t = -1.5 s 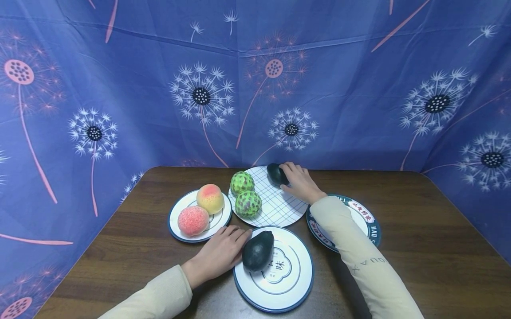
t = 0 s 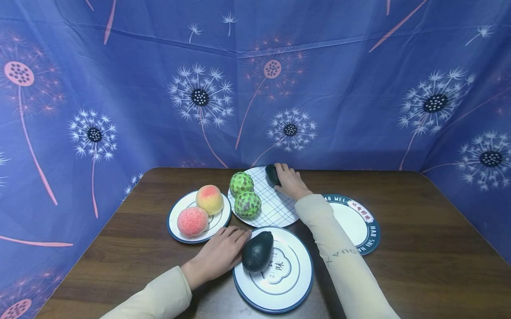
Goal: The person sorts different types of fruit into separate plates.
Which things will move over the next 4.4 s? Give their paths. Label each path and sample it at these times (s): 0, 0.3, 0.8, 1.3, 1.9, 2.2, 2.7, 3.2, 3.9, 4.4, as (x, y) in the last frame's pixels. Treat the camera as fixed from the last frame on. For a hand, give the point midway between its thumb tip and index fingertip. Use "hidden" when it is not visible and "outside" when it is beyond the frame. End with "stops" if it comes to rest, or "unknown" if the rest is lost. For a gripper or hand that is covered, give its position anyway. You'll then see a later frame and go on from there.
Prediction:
dark green avocado: (275, 175) (275, 175) (276, 175) (279, 176) (280, 180) (283, 184) (284, 189) (284, 200) (286, 219) (289, 228)
right hand: (280, 175) (279, 176) (280, 176) (284, 177) (287, 181) (290, 185) (291, 192) (291, 202) (293, 222) (296, 231)

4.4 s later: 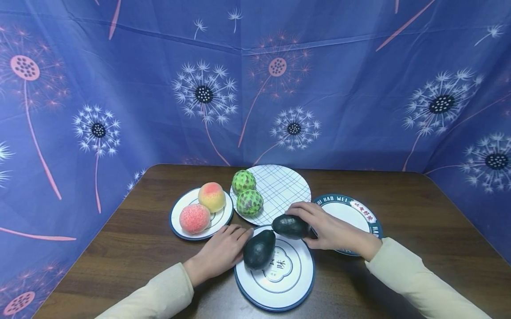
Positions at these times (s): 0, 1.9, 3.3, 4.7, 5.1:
dark green avocado: (291, 227) (288, 258) (292, 254) stops
right hand: (299, 230) (295, 260) (299, 249) (353, 216) (368, 214)

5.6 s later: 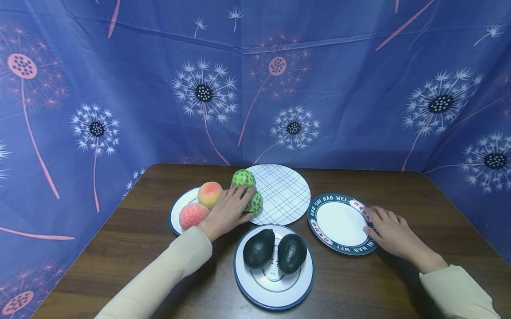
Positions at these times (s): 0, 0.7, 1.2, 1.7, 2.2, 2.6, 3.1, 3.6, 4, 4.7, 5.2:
green custard apple: (250, 203) (250, 203) (251, 202) (261, 197) (277, 192) (294, 194) (313, 194) (327, 199) (330, 205) (331, 209) (330, 210)
left hand: (258, 202) (259, 204) (259, 204) (270, 201) (286, 196) (304, 197) (323, 196) (336, 203) (339, 208) (340, 212) (340, 214)

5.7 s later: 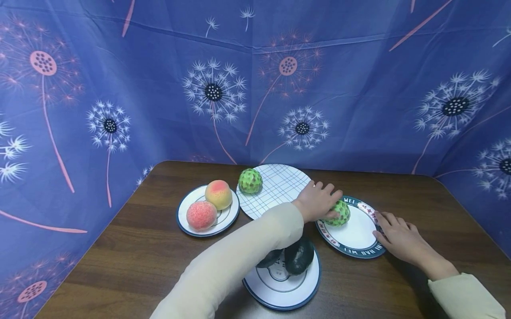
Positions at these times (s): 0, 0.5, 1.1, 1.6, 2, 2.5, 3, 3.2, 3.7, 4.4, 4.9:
left hand: (347, 207) (336, 200) (317, 192) (287, 186) (269, 181) (264, 182) (262, 184) (261, 180) stops

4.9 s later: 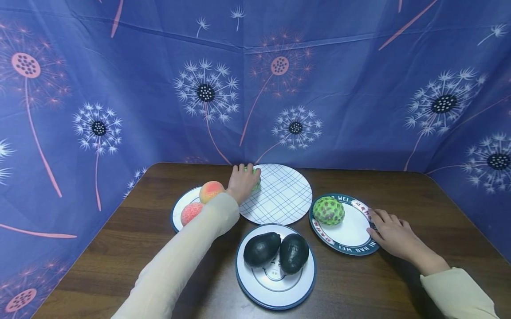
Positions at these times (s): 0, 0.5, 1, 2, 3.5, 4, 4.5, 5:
green custard apple: (249, 180) (258, 180) (273, 180) (312, 186) (361, 218) (359, 234) stops
left hand: (257, 179) (268, 182) (284, 185) (323, 191) (375, 224) (373, 240) (369, 244) unknown

